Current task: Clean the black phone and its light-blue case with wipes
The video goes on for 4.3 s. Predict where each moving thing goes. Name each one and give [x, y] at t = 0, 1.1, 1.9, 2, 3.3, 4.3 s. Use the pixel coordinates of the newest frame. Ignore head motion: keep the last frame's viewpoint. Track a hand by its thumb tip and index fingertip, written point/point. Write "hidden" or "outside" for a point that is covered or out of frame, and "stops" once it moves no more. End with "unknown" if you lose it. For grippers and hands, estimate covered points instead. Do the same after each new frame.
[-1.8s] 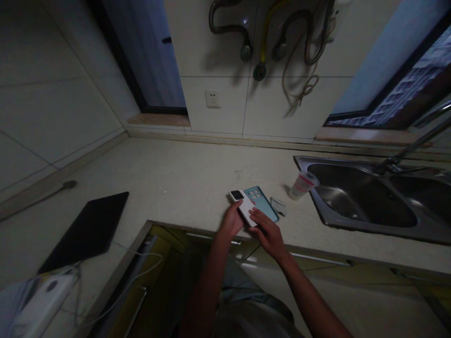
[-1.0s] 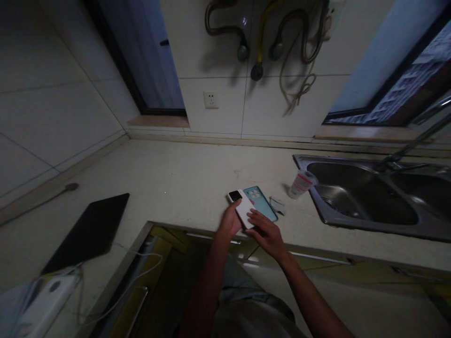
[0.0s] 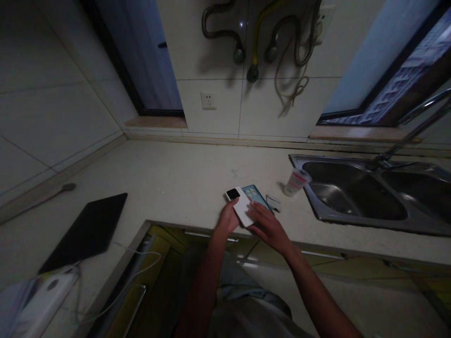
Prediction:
small white wipe with dark markings: [273, 204] [269, 204] [273, 195] [274, 193] [240, 215] [245, 192]
left hand: [240, 199]/[246, 198] [238, 199]/[245, 197] [239, 199]/[246, 197] [239, 199]/[246, 197] [229, 192]/[243, 194] [242, 199]/[247, 200]
right hand: [251, 227]/[248, 212] [273, 205]/[269, 203] [275, 195]/[271, 194] [274, 193]/[270, 191] [242, 230]/[236, 231] [250, 191]/[245, 188]

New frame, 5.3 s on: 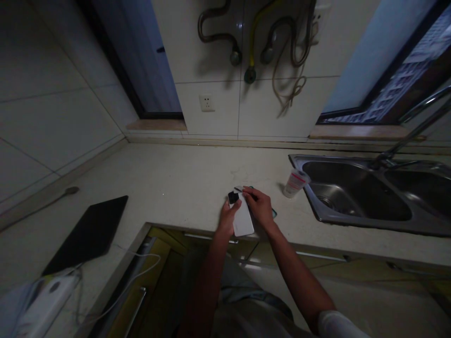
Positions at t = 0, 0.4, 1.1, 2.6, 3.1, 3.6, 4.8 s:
smartphone with white back and black screen: [241, 214] [240, 217] [229, 214] [228, 215] [229, 208] [232, 214] [232, 216]
small white wipe with dark markings: [240, 192] [231, 191] [228, 210] [227, 202] [226, 200] [234, 229] [271, 207]
left hand: [241, 200]/[238, 197] [233, 195]/[243, 197] [218, 198]/[234, 194] stops
right hand: [244, 193]/[241, 190] [235, 192]/[229, 189] [235, 219]/[228, 213] [221, 215]/[226, 197] [215, 224]/[215, 204] [241, 243]/[229, 236] [276, 217]/[272, 209]

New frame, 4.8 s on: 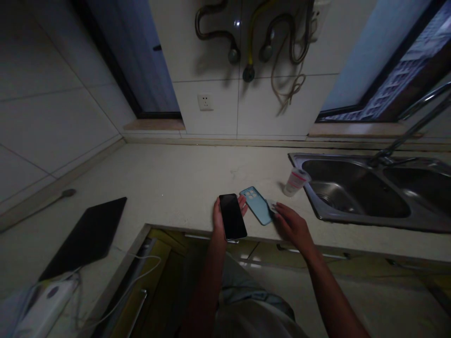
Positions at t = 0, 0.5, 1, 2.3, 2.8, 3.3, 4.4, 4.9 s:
left hand: [219, 198]/[235, 196] [219, 198]/[235, 195] [217, 199]/[234, 195] [221, 198]/[236, 196] [223, 197]/[235, 197] [224, 197]/[234, 198] [228, 199]/[235, 198] [229, 200]/[236, 199]
right hand: [277, 216]/[272, 209] [251, 235]/[246, 221] [234, 239]/[230, 218] [245, 234]/[240, 219] [251, 229]/[245, 215] stops

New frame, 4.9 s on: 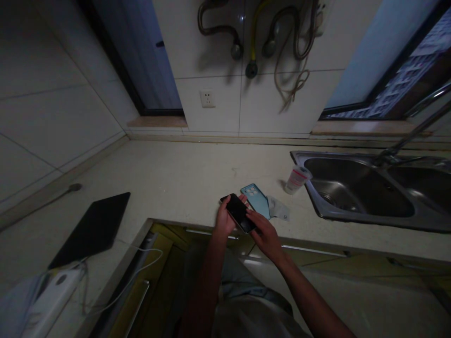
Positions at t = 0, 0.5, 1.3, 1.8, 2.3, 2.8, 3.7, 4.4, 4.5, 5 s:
right hand: [250, 228]/[245, 215] [251, 228]/[245, 215] [250, 229]/[245, 216] [250, 228]/[245, 216] [250, 228]/[245, 217] [250, 229]/[244, 217] [250, 229]/[245, 217] [249, 233]/[245, 217] [248, 236]/[246, 215] [240, 236]/[247, 207]

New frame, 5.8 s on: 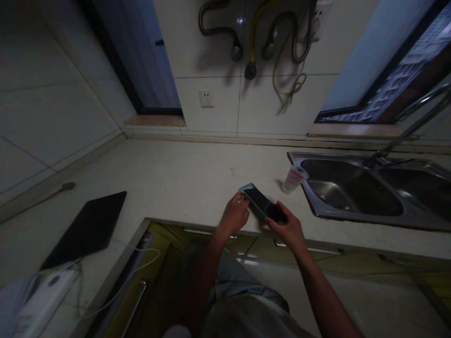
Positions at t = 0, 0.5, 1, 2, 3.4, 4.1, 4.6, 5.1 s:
smartphone with white back and black screen: [266, 206] [266, 202] [248, 204] [242, 198] [238, 203] [240, 207] [242, 205] [247, 206]
light-blue phone case: [252, 199] [245, 202] [239, 200] [240, 200] [238, 204] [241, 208] [242, 206] [247, 207]
left hand: [249, 210]/[249, 202] [243, 206]/[238, 201] [231, 203]/[232, 193] [232, 204]/[233, 192] [231, 193]/[232, 195] [237, 189]/[231, 186] [239, 186]/[234, 184] [244, 190]/[238, 187]
right hand: [265, 218]/[275, 202] [270, 211]/[276, 202] [248, 216]/[259, 199] [243, 213]/[249, 198] [249, 213]/[246, 205] [250, 216]/[247, 214] [255, 213]/[250, 209] [262, 210]/[257, 208]

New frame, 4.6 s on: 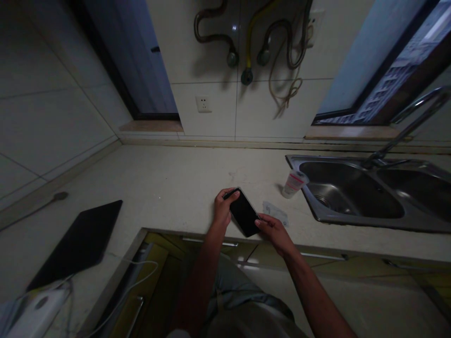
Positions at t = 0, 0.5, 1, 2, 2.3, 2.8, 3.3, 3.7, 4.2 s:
smartphone with white back and black screen: [243, 212] [248, 213] [250, 212] [244, 202] [238, 209] [231, 208] [228, 205] stops
light-blue phone case: [243, 213] [248, 214] [250, 213] [244, 203] [238, 210] [231, 209] [228, 206] stops
left hand: [239, 193]/[234, 190] [244, 196]/[239, 193] [240, 193]/[236, 190] [250, 216]/[245, 209] [239, 200]/[246, 200] [227, 194]/[235, 198] [218, 190]/[232, 193] [214, 190]/[231, 193] [211, 191]/[231, 196]
right hand: [256, 220]/[251, 216] [264, 217]/[258, 214] [266, 213]/[260, 208] [257, 213]/[254, 208] [253, 219]/[251, 215] [270, 215]/[265, 213] [280, 215]/[277, 212] [279, 216]/[277, 213] [276, 217]/[275, 214]

